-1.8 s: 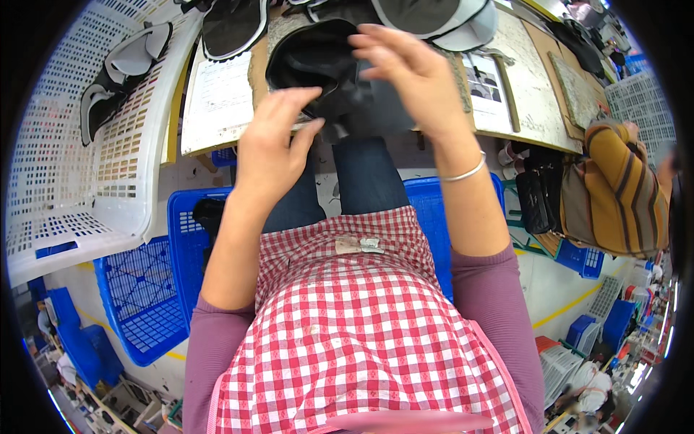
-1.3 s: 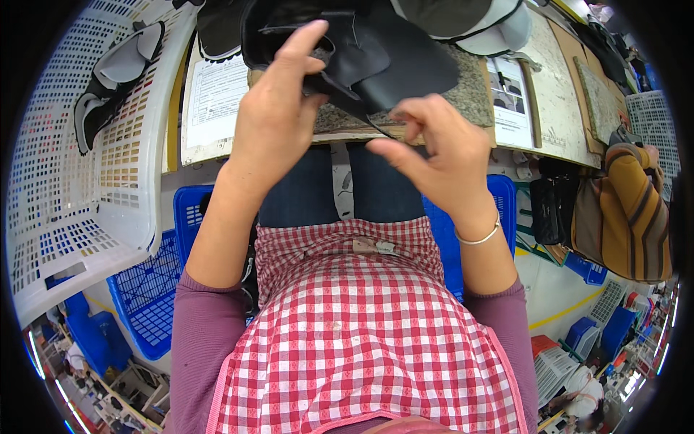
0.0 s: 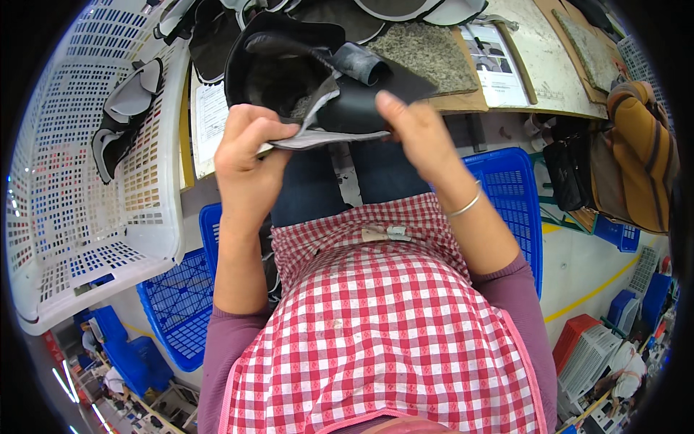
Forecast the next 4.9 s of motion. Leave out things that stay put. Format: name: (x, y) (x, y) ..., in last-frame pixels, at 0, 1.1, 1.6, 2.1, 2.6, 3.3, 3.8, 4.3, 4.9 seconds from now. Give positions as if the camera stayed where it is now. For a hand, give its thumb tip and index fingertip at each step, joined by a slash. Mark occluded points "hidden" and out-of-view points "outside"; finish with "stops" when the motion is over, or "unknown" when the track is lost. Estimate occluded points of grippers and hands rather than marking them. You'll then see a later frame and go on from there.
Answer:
black leather shoe upper with grey lining: (320, 85) (323, 99) (326, 86) (299, 64) (317, 66) (287, 87) (305, 98) (341, 96) (341, 125)
left hand: (288, 144)/(287, 127) (318, 167)/(315, 149) (291, 133)/(293, 119) (398, 205)/(404, 164) (373, 180)/(367, 146) (324, 144)/(349, 122) (328, 140)/(338, 118) (340, 150)/(346, 135) (334, 165)/(341, 157)
right hand: (383, 95)/(385, 133) (370, 127)/(357, 116) (373, 134)/(355, 112) (376, 10)/(357, 11) (413, 31)/(396, 24) (366, 89)/(340, 91) (335, 73)/(334, 81) (365, 109)/(364, 113) (367, 123)/(374, 125)

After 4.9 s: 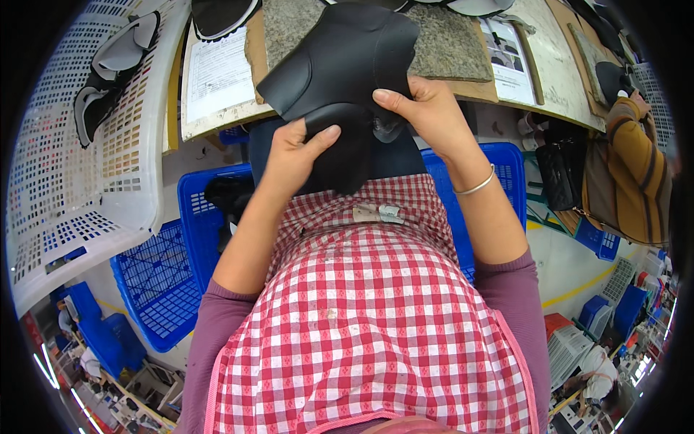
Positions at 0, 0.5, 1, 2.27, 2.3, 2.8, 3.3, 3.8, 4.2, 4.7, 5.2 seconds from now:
black leather shoe upper with grey lining: (345, 92) (359, 167) (371, 162) (376, 170) (376, 170) (377, 170) (378, 172) (374, 193) (366, 188) (353, 183) (357, 184)
left hand: (332, 134)/(339, 126) (308, 169)/(323, 193) (315, 186)/(317, 160) (355, 191)/(367, 176) (355, 191)/(366, 176) (357, 183)/(366, 173) (363, 180)/(357, 174) (342, 180)/(352, 170) (336, 163)/(347, 161) (332, 158)/(347, 159) (327, 169)/(322, 158)
right hand: (376, 93)/(381, 97) (390, 195)/(396, 193) (391, 192)/(393, 193) (376, 184)/(390, 186) (376, 184)/(390, 186) (374, 186)/(387, 186) (391, 176)/(378, 131) (388, 206)/(396, 193) (372, 193)/(377, 185) (358, 192)/(358, 185) (363, 185)/(363, 182)

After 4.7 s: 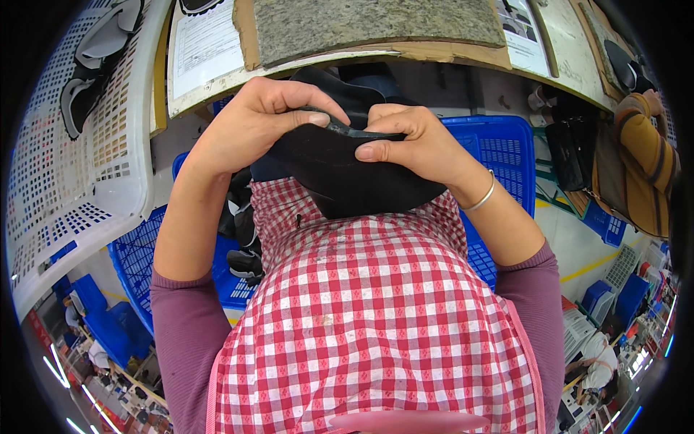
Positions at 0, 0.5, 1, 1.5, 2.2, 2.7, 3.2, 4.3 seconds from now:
left hand: (328, 124)/(345, 124) (322, 137)/(317, 126) (330, 146)/(316, 127) (334, 144)/(324, 137) (334, 139)/(328, 130) (341, 150)/(331, 133) (334, 146)/(326, 140) (336, 162)/(327, 144)
right hand: (358, 162)/(358, 154) (363, 154)/(364, 152) (340, 154)/(345, 136) (344, 157)/(352, 140) (351, 155)/(376, 144) (345, 124)/(342, 131) (345, 155)/(361, 144) (352, 156)/(359, 140)

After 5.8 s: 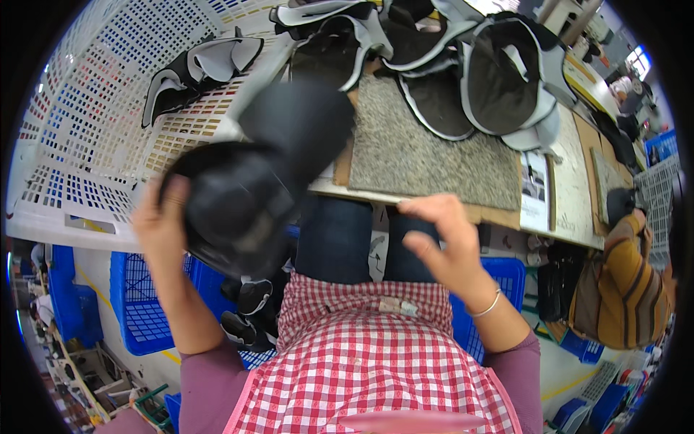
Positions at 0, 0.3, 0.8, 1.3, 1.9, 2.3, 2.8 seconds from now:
black leather shoe upper with grey lining: (249, 179) (182, 92) (175, 101) (175, 101) (175, 101) (173, 102) (396, 135)
black leather shoe upper with grey lining: (334, 52) (334, 52) (357, 48) (361, 138) (338, 0) (337, 28) (337, 28)
hammer with wooden handle: (551, 190) (551, 190) (551, 190) (551, 190) (557, 177) (592, 209) (458, 166)
left hand: (183, 181)/(181, 172) (190, 129)/(175, 103) (225, 97)/(212, 78) (333, 158)/(316, 137) (304, 24)/(273, 4) (159, 115)/(151, 114) (359, 107)/(393, 99)
right hand: (401, 240)/(403, 212) (359, 94)/(368, 92) (391, 65)/(378, 46) (491, 183)/(487, 167) (557, 197)/(561, 182) (584, 216)/(574, 213) (475, 203)/(479, 200)

